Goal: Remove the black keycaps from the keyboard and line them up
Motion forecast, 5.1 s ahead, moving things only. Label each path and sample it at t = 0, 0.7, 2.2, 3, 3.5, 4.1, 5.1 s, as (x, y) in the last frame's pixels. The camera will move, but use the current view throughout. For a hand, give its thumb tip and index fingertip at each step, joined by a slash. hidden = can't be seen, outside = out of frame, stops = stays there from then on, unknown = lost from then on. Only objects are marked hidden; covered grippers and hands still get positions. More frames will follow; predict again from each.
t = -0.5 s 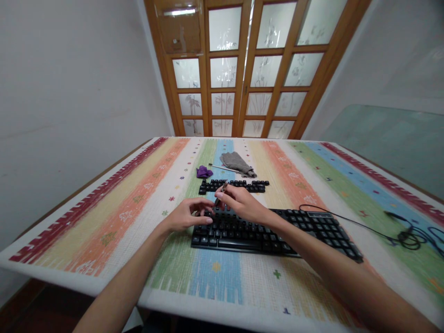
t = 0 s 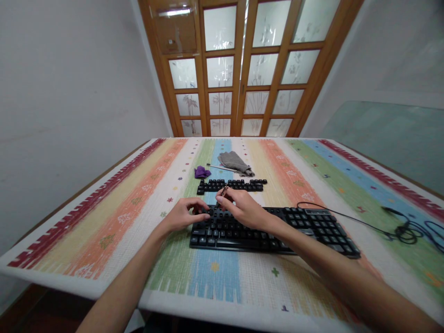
keycap puller: (223, 194) (229, 192) (243, 192) (242, 194) (240, 195) (239, 196) (229, 206)
wide black keycap: (197, 212) (202, 200) (206, 194) (204, 192) stops
left hand: (210, 216)/(207, 212) (210, 204)/(211, 201) (207, 198)/(208, 199) (207, 195)/(209, 194) (207, 194)/(207, 196) (206, 195)/(206, 194) (208, 211)/(206, 213)
right hand: (218, 198)/(219, 204) (225, 196)/(226, 202) (238, 197)/(238, 203) (236, 199)/(238, 206) (235, 200)/(237, 208) (234, 202)/(236, 209) (221, 214)/(224, 221)

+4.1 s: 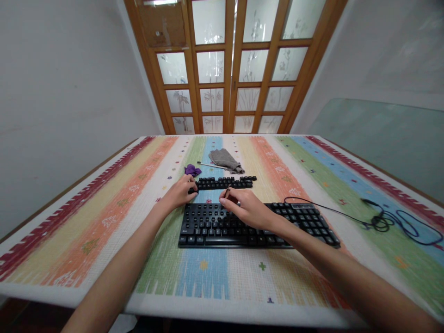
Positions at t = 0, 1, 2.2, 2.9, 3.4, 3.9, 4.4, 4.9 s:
keycap puller: (227, 194) (216, 205) (212, 191) (221, 196) (225, 195) (224, 198) (222, 205) (207, 214)
black keycap: hidden hidden (205, 207) (205, 214) (200, 192) stops
left hand: (196, 193)/(196, 193) (197, 209)/(195, 211) (205, 224)/(209, 210) (208, 221)/(207, 217) (200, 195)/(200, 195) (200, 192)/(201, 192) (199, 195)/(201, 195) (197, 209)/(197, 211)
right hand: (221, 200)/(223, 207) (209, 212)/(212, 220) (207, 196)/(207, 202) (215, 202)/(215, 209) (219, 201)/(220, 207) (218, 206)/(218, 211) (217, 212)/(217, 217) (204, 224)/(206, 225)

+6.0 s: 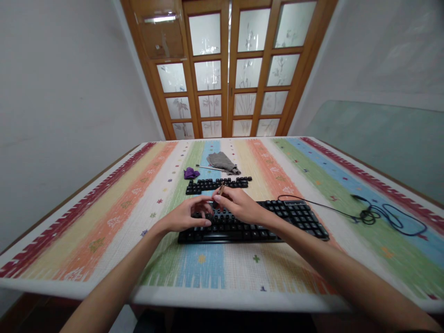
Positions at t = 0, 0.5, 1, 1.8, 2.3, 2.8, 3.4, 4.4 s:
keycap puller: (219, 192) (223, 192) (225, 190) (227, 193) (227, 193) (226, 194) (226, 201) (216, 193)
black keycap: (210, 206) (206, 210) (204, 205) (203, 195) stops
left hand: (211, 224)/(216, 202) (212, 218)/(210, 213) (211, 213)/(207, 210) (204, 199)/(204, 199) (204, 196)/(205, 196) (203, 193)/(204, 195) (199, 208)/(198, 209) (201, 218)/(204, 211)
right hand: (216, 197)/(213, 203) (219, 197)/(217, 203) (220, 193)/(219, 200) (220, 197)/(220, 204) (220, 198)/(219, 204) (220, 199)/(220, 207) (220, 207)/(221, 214) (212, 197)/(214, 204)

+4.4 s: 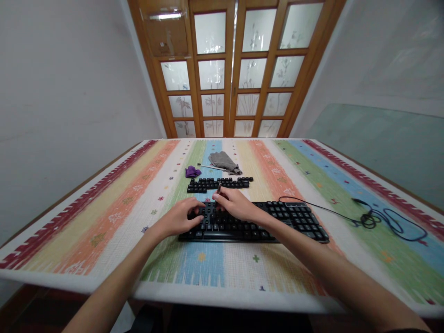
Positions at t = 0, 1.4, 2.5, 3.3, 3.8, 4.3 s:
keycap puller: (218, 192) (232, 189) (233, 193) (230, 202) (221, 195) (230, 189)
black keycap: (216, 210) (210, 195) (208, 191) stops
left hand: (202, 217)/(205, 210) (212, 198)/(212, 196) (208, 192)/(210, 193) (207, 209)/(206, 207) (206, 209)/(205, 209) (223, 222)/(227, 199)
right hand: (214, 196)/(215, 203) (227, 194)/(226, 201) (227, 199)/(227, 205) (224, 206)/(223, 211) (217, 197)/(220, 205) (227, 194)/(226, 200)

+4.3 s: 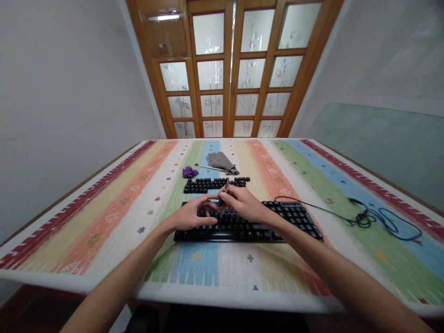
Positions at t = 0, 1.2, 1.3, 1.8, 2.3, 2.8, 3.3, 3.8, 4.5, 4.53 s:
keycap puller: (225, 190) (234, 191) (235, 191) (234, 194) (234, 195) (235, 201) (225, 203) (220, 195) (232, 193) (233, 193)
black keycap: (216, 207) (210, 192) stops
left hand: (217, 222)/(222, 199) (210, 195)/(211, 194) (209, 194)/(210, 194) (210, 194)/(211, 194) (209, 192)/(211, 193) (206, 202)/(206, 201) (205, 223)/(208, 216) (206, 223)/(207, 219) (223, 227)/(223, 205) (223, 226)/(223, 206)
right hand: (221, 194)/(220, 200) (228, 197)/(228, 204) (229, 198)/(229, 205) (228, 200)/(229, 207) (227, 201)/(228, 209) (228, 206)/(229, 214) (220, 209)/(220, 213) (216, 198)/(220, 205) (227, 199)/(226, 206) (228, 199)/(226, 207)

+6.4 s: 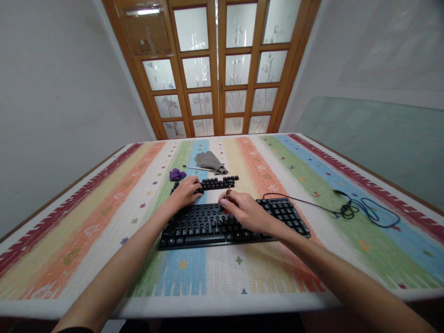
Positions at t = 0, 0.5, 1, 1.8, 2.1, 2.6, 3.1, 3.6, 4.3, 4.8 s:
keycap puller: (228, 194) (227, 196) (228, 201) (215, 194) (218, 191) (224, 192) (226, 191) (230, 194) (235, 192) (237, 192)
black keycap: hidden hidden hidden (217, 217) (218, 210) (222, 211) (223, 208) (220, 207) (207, 195) (206, 193)
left hand: (200, 195)/(202, 192) (200, 194)/(200, 191) (197, 199)/(196, 197) (200, 234)/(201, 224) (194, 210)/(193, 205) (192, 195)/(191, 191) (198, 198)/(199, 190) (220, 225)/(221, 205) (209, 197)/(210, 197) (208, 196)/(207, 197)
right hand: (221, 201)/(221, 208) (220, 203)/(220, 211) (221, 208)/(223, 215) (210, 199)/(214, 208) (213, 195)/(217, 204) (219, 197)/(221, 205) (221, 196)/(221, 202) (224, 198)/(223, 205) (229, 198)/(228, 205) (231, 199)/(231, 206)

